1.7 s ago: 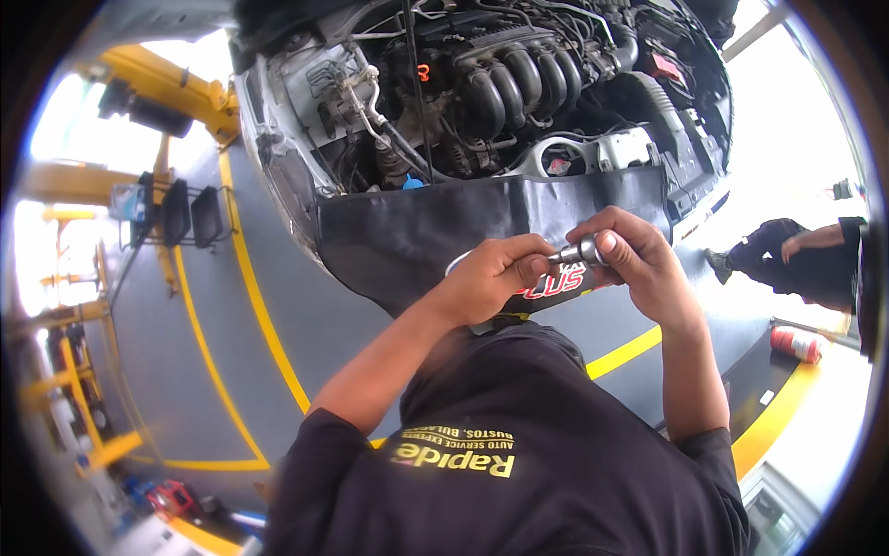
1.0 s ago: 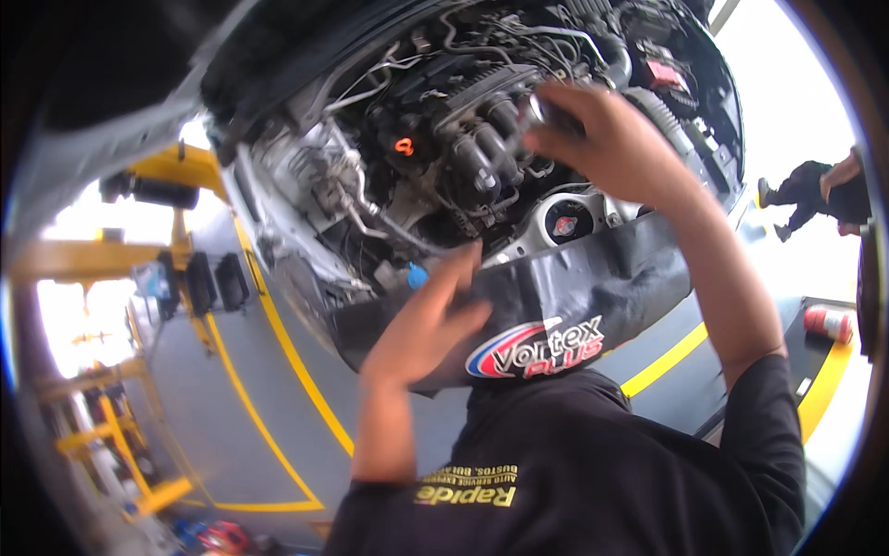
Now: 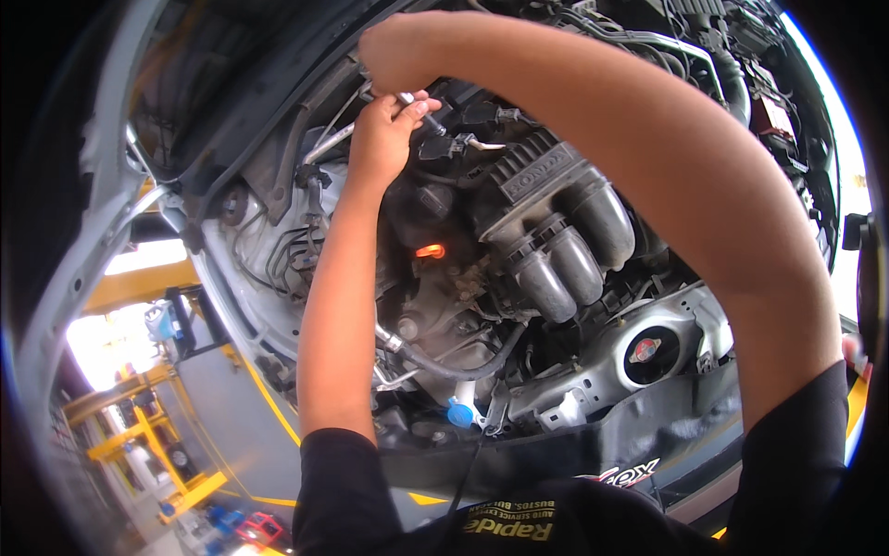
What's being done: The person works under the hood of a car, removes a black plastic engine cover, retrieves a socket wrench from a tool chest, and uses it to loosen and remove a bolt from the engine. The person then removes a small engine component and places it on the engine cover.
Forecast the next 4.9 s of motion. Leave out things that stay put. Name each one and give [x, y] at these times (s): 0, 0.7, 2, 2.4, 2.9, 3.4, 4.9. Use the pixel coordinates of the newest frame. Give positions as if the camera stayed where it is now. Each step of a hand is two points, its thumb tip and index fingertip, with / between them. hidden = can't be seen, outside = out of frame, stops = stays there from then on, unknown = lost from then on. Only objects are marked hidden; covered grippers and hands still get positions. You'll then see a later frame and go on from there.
left hand: [423, 102]/[426, 96] [423, 104]/[423, 100] [420, 105]/[423, 101] [425, 101]/[424, 90] [424, 97]/[422, 85] [416, 98]/[416, 86] [415, 46]/[411, 53]
right hand: [397, 88]/[406, 80] [437, 112]/[433, 100] [391, 78]/[404, 77] [372, 116]/[377, 91] [400, 127]/[394, 113] [394, 114]/[389, 112] [382, 78]/[385, 66]

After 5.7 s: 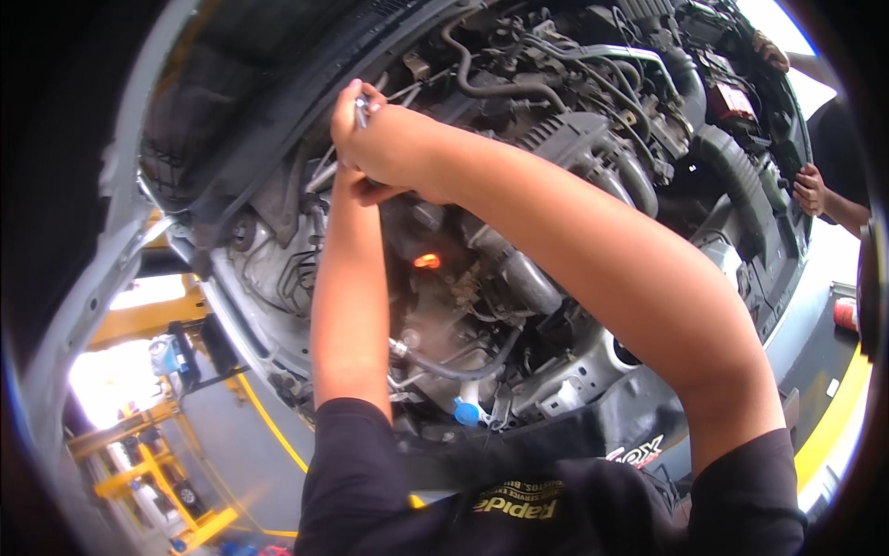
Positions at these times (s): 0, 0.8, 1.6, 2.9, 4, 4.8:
chrome ratchet wrench with extension and socket: [363, 110] [355, 111] [368, 101] [368, 120] [384, 130] [373, 115]
left hand: [350, 85]/[370, 90] [398, 112]/[399, 116] [384, 111]/[388, 118] [387, 119]/[385, 118] [402, 128]/[395, 120] [409, 134]/[405, 131]
right hand: [341, 164]/[344, 154] [355, 120]/[367, 101] [374, 134]/[372, 126] [396, 115]/[390, 104] [375, 109]/[368, 99] [381, 95]/[381, 90]

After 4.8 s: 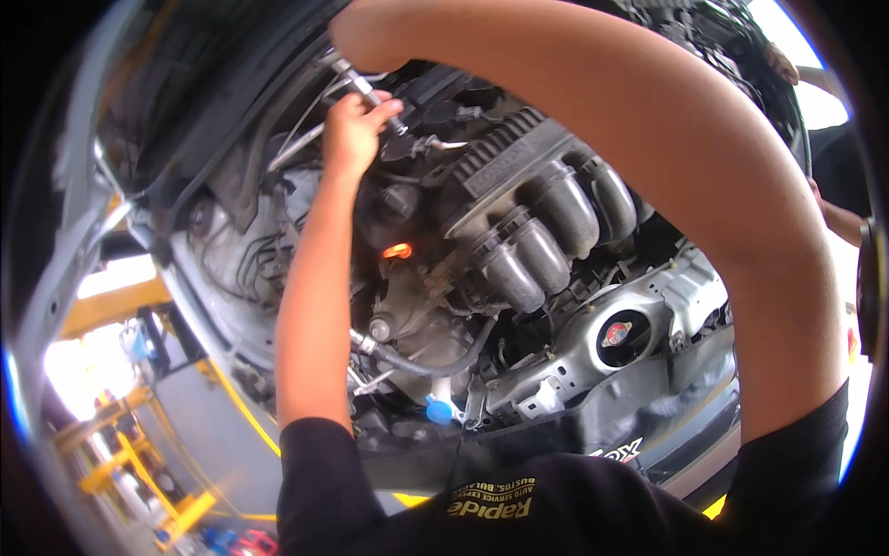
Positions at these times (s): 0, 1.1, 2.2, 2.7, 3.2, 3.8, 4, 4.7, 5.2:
chrome ratchet wrench with extension and socket: [357, 81] [357, 80] [671, 260] [664, 373] [649, 377] [655, 375] stops
left hand: [396, 104]/[391, 100] [411, 109]/[397, 107] [413, 122]/[400, 111] [411, 122]/[387, 107] [408, 122]/[378, 104] [414, 122]/[390, 103] [412, 120]/[387, 103] [401, 116]/[386, 106] [401, 121]/[393, 120]
right hand: [368, 58]/[368, 52] [382, 42]/[386, 37] [708, 286]/[685, 258] [683, 393]/[672, 379] [670, 395]/[659, 383] stops

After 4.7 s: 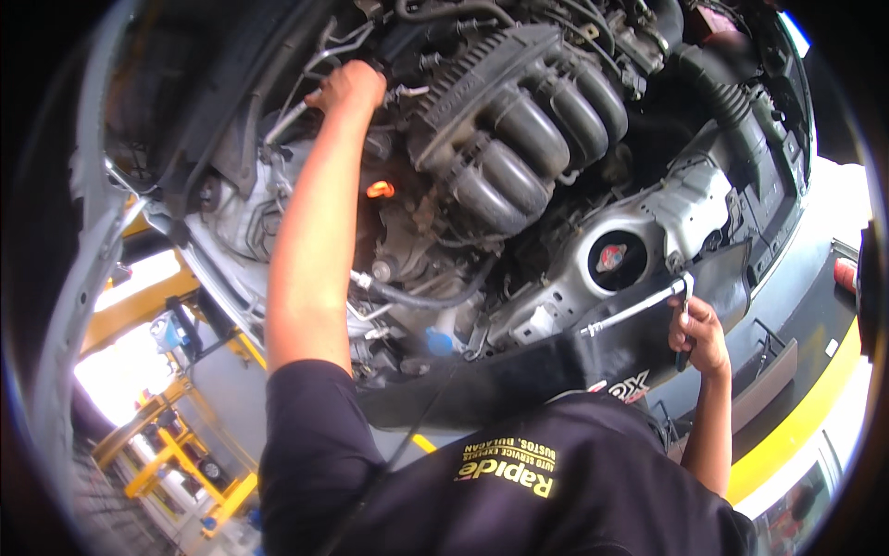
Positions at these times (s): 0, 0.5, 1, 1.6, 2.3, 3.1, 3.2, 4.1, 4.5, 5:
left hand: [369, 79]/[355, 73] [369, 83]/[364, 84] [378, 89]/[364, 90] [376, 88]/[364, 87] [382, 87]/[368, 84] [378, 87]/[368, 86] [379, 87]/[367, 85] [374, 87]/[361, 85] [376, 83]/[365, 79] [375, 83]/[367, 81]

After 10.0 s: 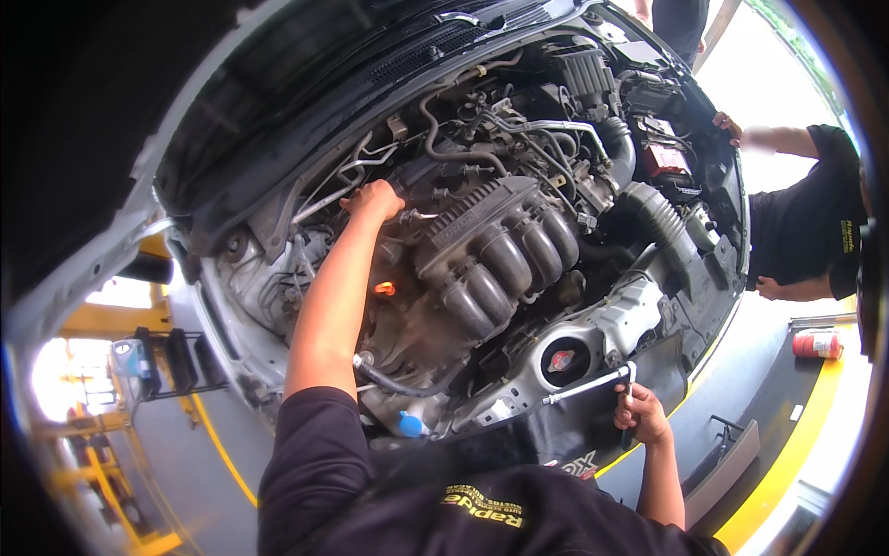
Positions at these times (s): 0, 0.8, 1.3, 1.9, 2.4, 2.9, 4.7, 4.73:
chrome ratchet wrench with extension and socket: [607, 378] [607, 378] [608, 379] [610, 376] [609, 376] [607, 376] [644, 363] [642, 363]
small metal bolt: hidden hidden [322, 138] [269, 145] [297, 141] [281, 139] hidden hidden
left hand: [397, 203]/[380, 194] [397, 200]/[382, 197] [322, 149]/[319, 143] [266, 150]/[266, 149] [293, 143]/[292, 136] [270, 150]/[283, 131] [585, 432]/[578, 419] [581, 423]/[574, 409]
right hand: [628, 397]/[619, 389] [629, 397]/[620, 390] [631, 397]/[621, 388] [630, 396]/[621, 387] [629, 396]/[621, 388] [628, 396]/[620, 388] [670, 371]/[659, 368] [669, 369]/[660, 368]

